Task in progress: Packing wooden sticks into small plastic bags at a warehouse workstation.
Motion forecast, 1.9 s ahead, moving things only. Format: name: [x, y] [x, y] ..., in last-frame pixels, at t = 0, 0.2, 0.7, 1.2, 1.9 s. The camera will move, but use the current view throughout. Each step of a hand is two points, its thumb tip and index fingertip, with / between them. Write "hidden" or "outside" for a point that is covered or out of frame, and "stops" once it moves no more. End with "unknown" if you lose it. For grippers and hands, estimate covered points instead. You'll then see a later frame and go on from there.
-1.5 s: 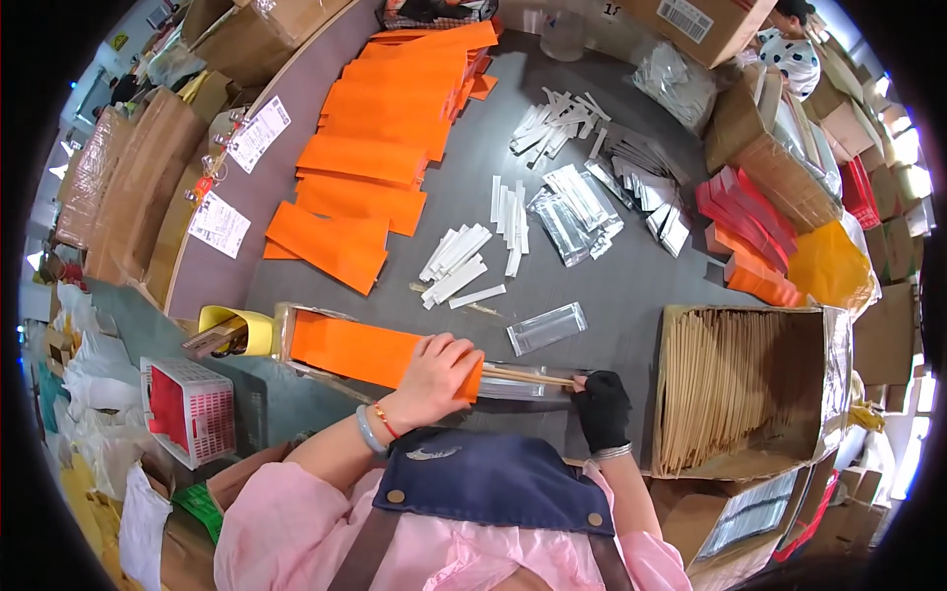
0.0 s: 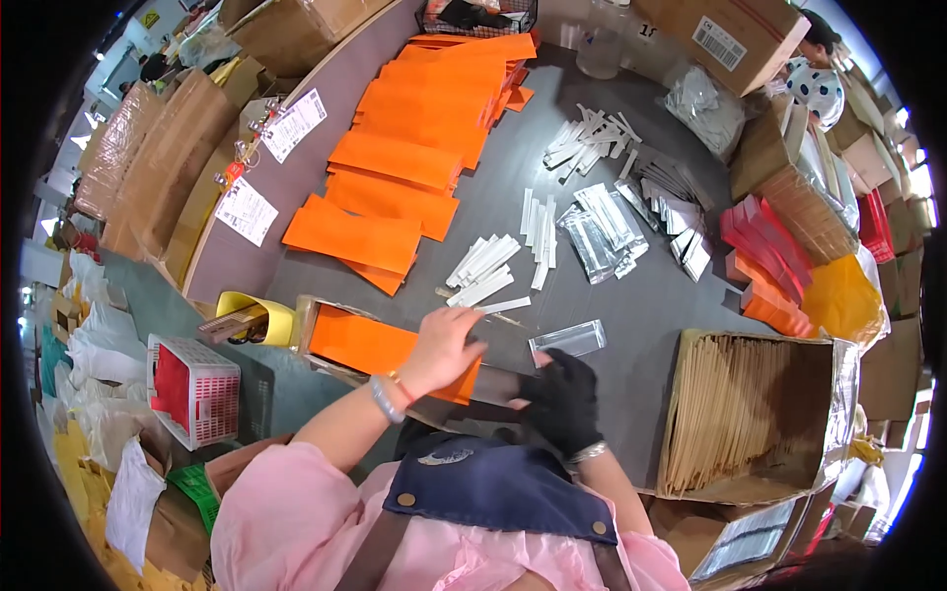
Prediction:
orange flat bag: [385, 352] [385, 352] [385, 352] [385, 352] [403, 357]
pair of wooden sticks: hidden hidden hidden [684, 381] [533, 387]
small clear plastic packet: [568, 341] [568, 341] [573, 337] [531, 383] hidden
left hand: [483, 351]/[476, 314] [489, 313]/[485, 306] [553, 344]/[549, 333] [509, 382]/[511, 369] [489, 406]/[508, 363]
right hand: [523, 404]/[540, 364] [653, 411]/[670, 395] [700, 450]/[704, 449] [696, 436]/[695, 432] [556, 395]/[562, 388]

